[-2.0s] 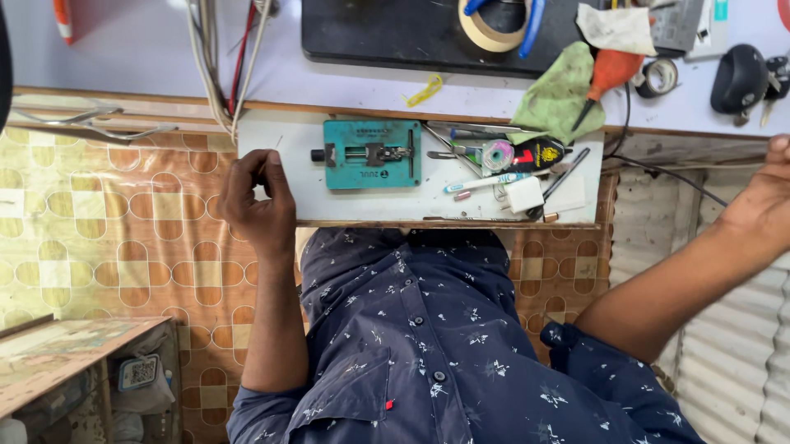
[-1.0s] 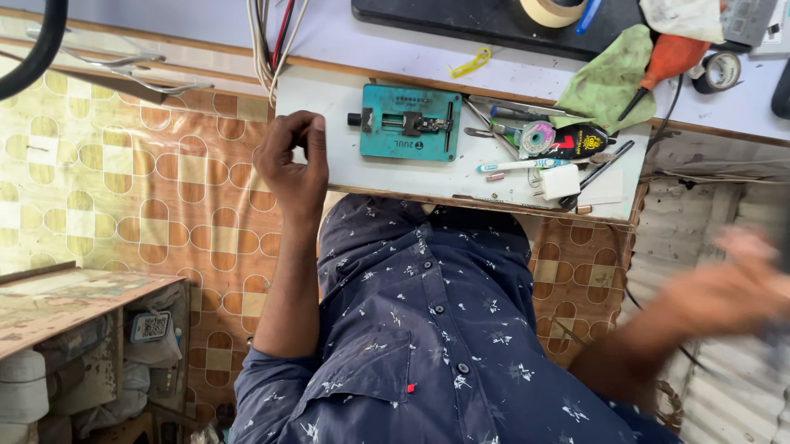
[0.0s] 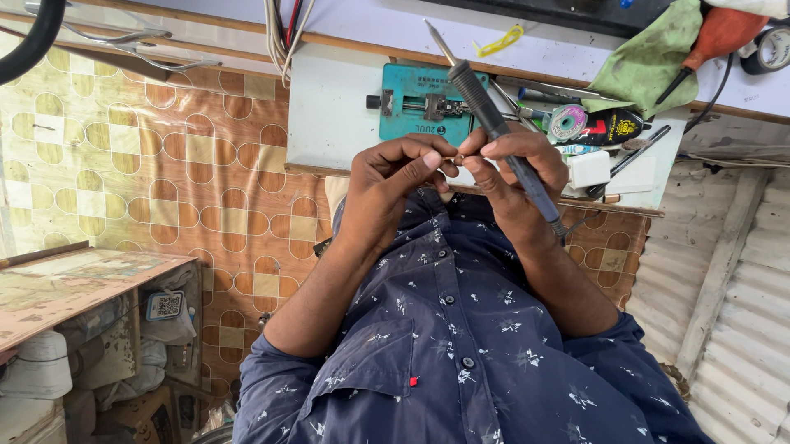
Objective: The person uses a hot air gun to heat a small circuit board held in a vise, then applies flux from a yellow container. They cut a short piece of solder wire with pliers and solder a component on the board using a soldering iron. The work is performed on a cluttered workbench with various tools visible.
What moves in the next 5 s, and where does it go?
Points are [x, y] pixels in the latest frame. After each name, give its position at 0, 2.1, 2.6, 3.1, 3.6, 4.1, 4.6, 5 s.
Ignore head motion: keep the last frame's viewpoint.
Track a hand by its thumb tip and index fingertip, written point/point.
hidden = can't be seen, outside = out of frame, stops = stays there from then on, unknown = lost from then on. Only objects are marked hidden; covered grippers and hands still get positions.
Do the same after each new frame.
blue-handled cutting pliers: [626, 2] [626, 2] [626, 2] [626, 2] [489, 137] [484, 172] stops
short thin piece of solder wire: [449, 159] [358, 115] [379, 113] [399, 122] [420, 131] [443, 141] [446, 146] [450, 142]
left hand: [433, 158]/[443, 159] [355, 122]/[352, 120] [375, 120]/[371, 118] [419, 143]/[419, 141] [440, 140]/[446, 138] [431, 144]/[435, 140] [436, 149]/[437, 146] [440, 142]/[440, 142]

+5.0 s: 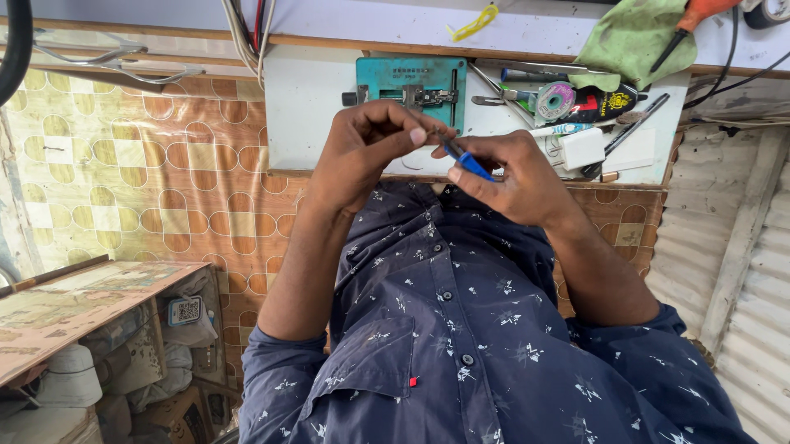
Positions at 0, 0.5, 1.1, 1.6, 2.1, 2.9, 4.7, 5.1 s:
blue-handled cutting pliers: [464, 159] [596, 57] outside outside outside outside outside hidden
short thin piece of solder wire: [431, 133] [470, 77] [450, 124] [455, 131] [451, 136] [453, 140] [418, 111] [426, 109]
left hand: [420, 135]/[420, 135] [459, 83]/[460, 89] [441, 130]/[443, 125] [445, 136]/[445, 133] [443, 139]/[446, 136] [451, 141]/[449, 141] [409, 111]/[403, 103] [420, 108]/[413, 100]
right hand: [452, 176]/[443, 159] [559, 66]/[612, 34] [470, 88]/[470, 73] [463, 130]/[469, 117] [467, 134]/[455, 129] [464, 140]/[461, 138] unknown

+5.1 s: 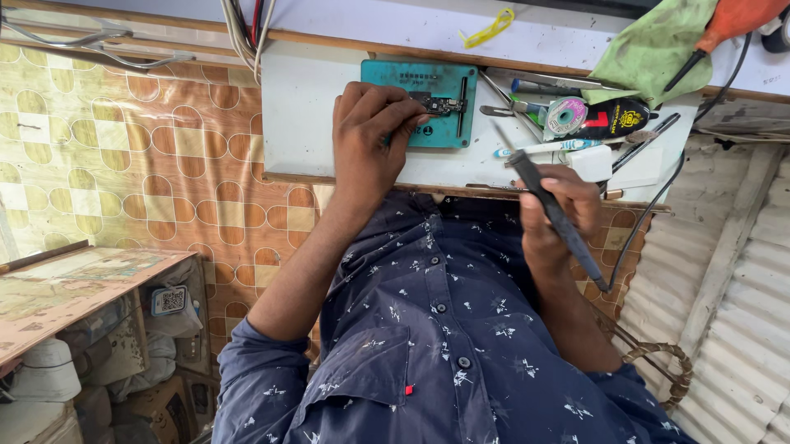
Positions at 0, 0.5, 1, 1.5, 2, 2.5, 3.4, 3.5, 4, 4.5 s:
grey-blue soldering iron: [552, 210] [541, 198] [517, 196] stops
right hand: [526, 194]/[553, 179] [503, 170]/[526, 162] [480, 168]/[498, 158] [475, 169]/[496, 156] stops

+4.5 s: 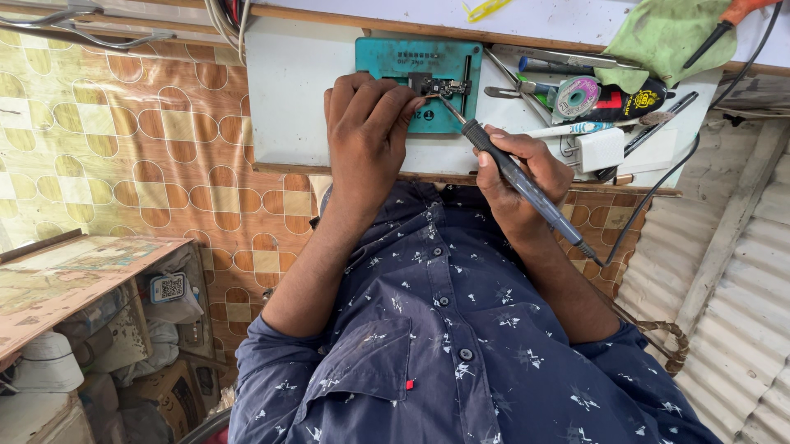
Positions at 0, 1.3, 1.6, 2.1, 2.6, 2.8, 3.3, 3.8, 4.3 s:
grey-blue soldering iron: [518, 179] [515, 177] [514, 177] [513, 176] [512, 176] [512, 176] [545, 175] [527, 177] [525, 176]
right hand: [479, 153]/[497, 138] [477, 153]/[494, 136] [475, 154]/[494, 135] [473, 154]/[491, 134] [471, 156]/[489, 134] [471, 156]/[489, 134] [516, 149]/[531, 136] [491, 153]/[509, 139] [487, 152]/[504, 137]

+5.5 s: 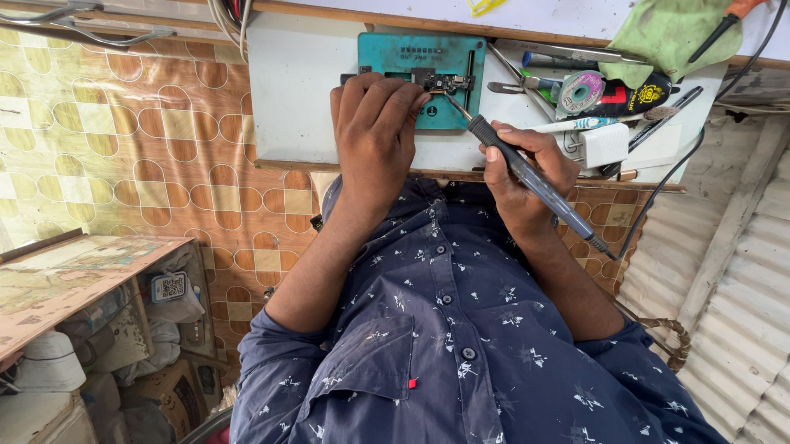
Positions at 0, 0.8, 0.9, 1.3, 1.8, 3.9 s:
left hand: [424, 95]/[417, 90] [414, 97]/[411, 93] [413, 99]/[410, 94] [413, 98]/[410, 96] [411, 101]/[407, 97] outside

